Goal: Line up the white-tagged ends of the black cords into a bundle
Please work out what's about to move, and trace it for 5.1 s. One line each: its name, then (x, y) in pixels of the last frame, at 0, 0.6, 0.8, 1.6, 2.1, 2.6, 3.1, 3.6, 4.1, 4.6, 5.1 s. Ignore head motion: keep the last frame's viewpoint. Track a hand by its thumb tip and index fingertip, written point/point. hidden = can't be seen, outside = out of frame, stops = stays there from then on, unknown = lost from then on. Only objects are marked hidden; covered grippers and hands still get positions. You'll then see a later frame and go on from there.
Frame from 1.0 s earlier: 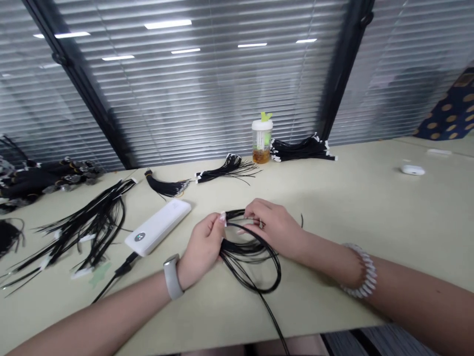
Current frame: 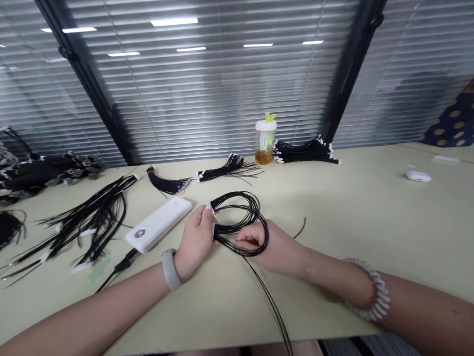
looped black cord bundle with white connectors: (238, 223) (240, 226) (239, 227) (239, 228) (247, 238) (249, 248) (250, 251) (254, 254) (251, 254) (251, 254) (253, 258)
left hand: (213, 204)/(218, 221) (216, 204)/(220, 220) (216, 204)/(221, 219) (215, 204)/(220, 218) (223, 209)/(222, 229) (227, 214)/(224, 233) (229, 218)/(224, 237) (231, 219)/(225, 238) (233, 220)/(224, 240) (233, 222)/(225, 241) (236, 224)/(227, 242)
right hand: (239, 244)/(245, 255) (247, 252)/(253, 258) (254, 251)/(256, 257) (265, 243)/(267, 250) (266, 183)/(263, 168) (247, 220)/(252, 225) (250, 229)/(253, 237) (252, 231)/(252, 239) (251, 231)/(248, 237) (242, 226)/(244, 234) (244, 227)/(245, 235)

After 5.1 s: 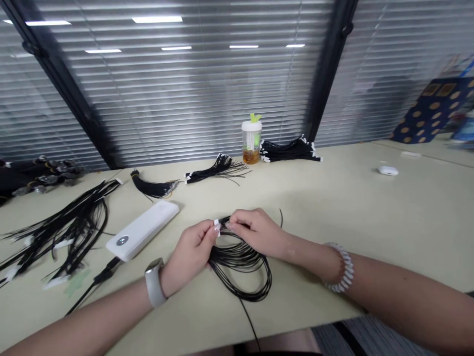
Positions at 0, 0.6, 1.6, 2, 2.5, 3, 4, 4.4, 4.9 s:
looped black cord bundle with white connectors: (240, 257) (238, 263) (236, 240) (224, 218) (221, 217) (231, 236) (236, 252) (238, 256) (238, 255)
left hand: (222, 225)/(214, 243) (224, 227)/(216, 244) (216, 214)/(216, 231) (196, 205)/(204, 219) (194, 204)/(202, 215) (207, 210)/(209, 228) (214, 217)/(211, 238) (218, 223)/(215, 244) (220, 221)/(215, 241)
right hand: (230, 227)/(232, 235) (228, 230)/(230, 238) (243, 212)/(243, 202) (245, 208)/(257, 219) (253, 189)/(247, 185) (240, 200)/(243, 204) (237, 223)/(241, 230) (232, 228)/(234, 235) (234, 227)/(232, 231)

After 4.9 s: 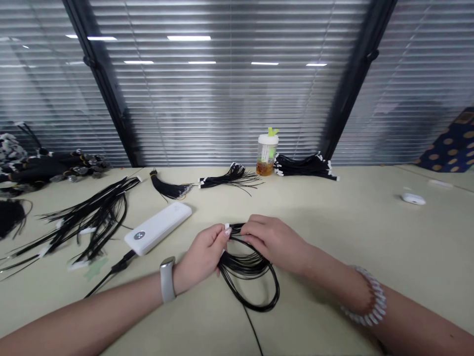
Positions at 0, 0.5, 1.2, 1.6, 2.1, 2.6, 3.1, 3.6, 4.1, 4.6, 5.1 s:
looped black cord bundle with white connectors: (247, 265) (240, 248) (238, 241) (236, 233) (241, 245) (239, 257) (243, 266) (246, 268) (246, 265) (246, 265) (247, 268)
left hand: (234, 228)/(225, 247) (224, 216)/(219, 235) (218, 212)/(217, 230) (217, 210)/(216, 229) (222, 215)/(222, 233) (226, 218)/(221, 239) (228, 224)/(220, 243) (228, 229)/(222, 248) (229, 230)/(220, 247) (229, 229)/(222, 247) (232, 233)/(224, 251)
right hand: (246, 236)/(243, 240) (241, 263)/(264, 271) (240, 277)/(241, 285) (252, 268)/(258, 270) (279, 184)/(276, 169) (242, 228)/(226, 225) (241, 233)/(240, 242) (243, 233)/(245, 243) (243, 234)/(245, 242) (242, 234)/(245, 241) (244, 237)/(248, 246)

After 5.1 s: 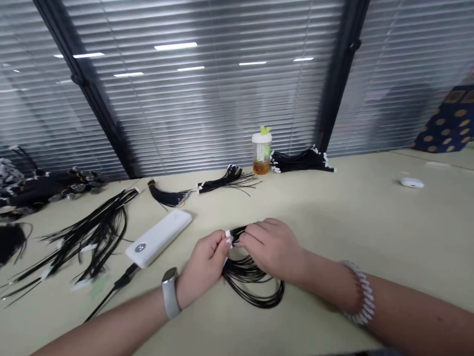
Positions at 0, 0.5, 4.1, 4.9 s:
looped black cord bundle with white connectors: (250, 271) (252, 276) (303, 166) hidden
left hand: (232, 237)/(226, 255) (234, 238)/(226, 257) (244, 257)/(253, 237) (139, 203)/(128, 202)
right hand: (245, 239)/(250, 248) (244, 240)/(246, 251) (297, 167)/(299, 165) (300, 187)/(296, 188)

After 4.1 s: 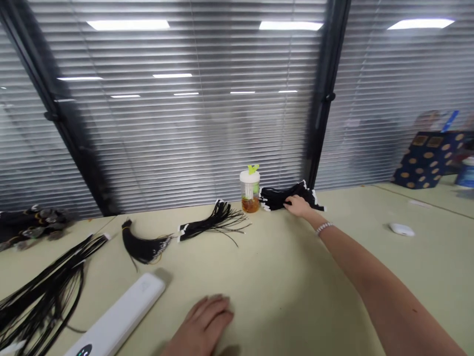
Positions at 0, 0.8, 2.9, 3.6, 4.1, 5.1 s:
loose black cord bundle with white connector: (52, 272) (38, 288) (208, 270) (206, 278) (205, 261) (222, 266)
left hand: (226, 353)/(237, 317) (101, 261)/(88, 259) unknown
right hand: (285, 202)/(287, 199) (289, 227)/(285, 226) (244, 280)/(234, 277) (240, 286)/(248, 290) (254, 262)/(240, 242) (263, 251)/(258, 236)

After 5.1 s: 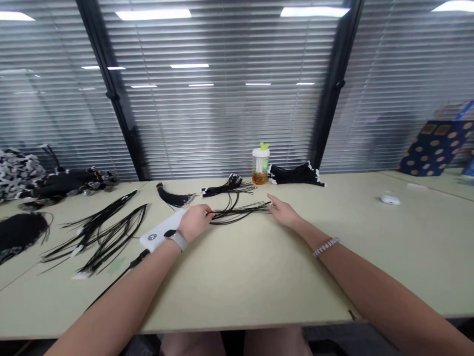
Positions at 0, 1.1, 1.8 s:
loose black cord bundle with white connector: (237, 212) (247, 227) (258, 255)
left hand: (213, 215)/(212, 217) (227, 222)/(223, 220) (242, 218)/(236, 229)
right hand: (270, 207)/(266, 198) (265, 197)/(261, 198) (244, 224)/(241, 223)

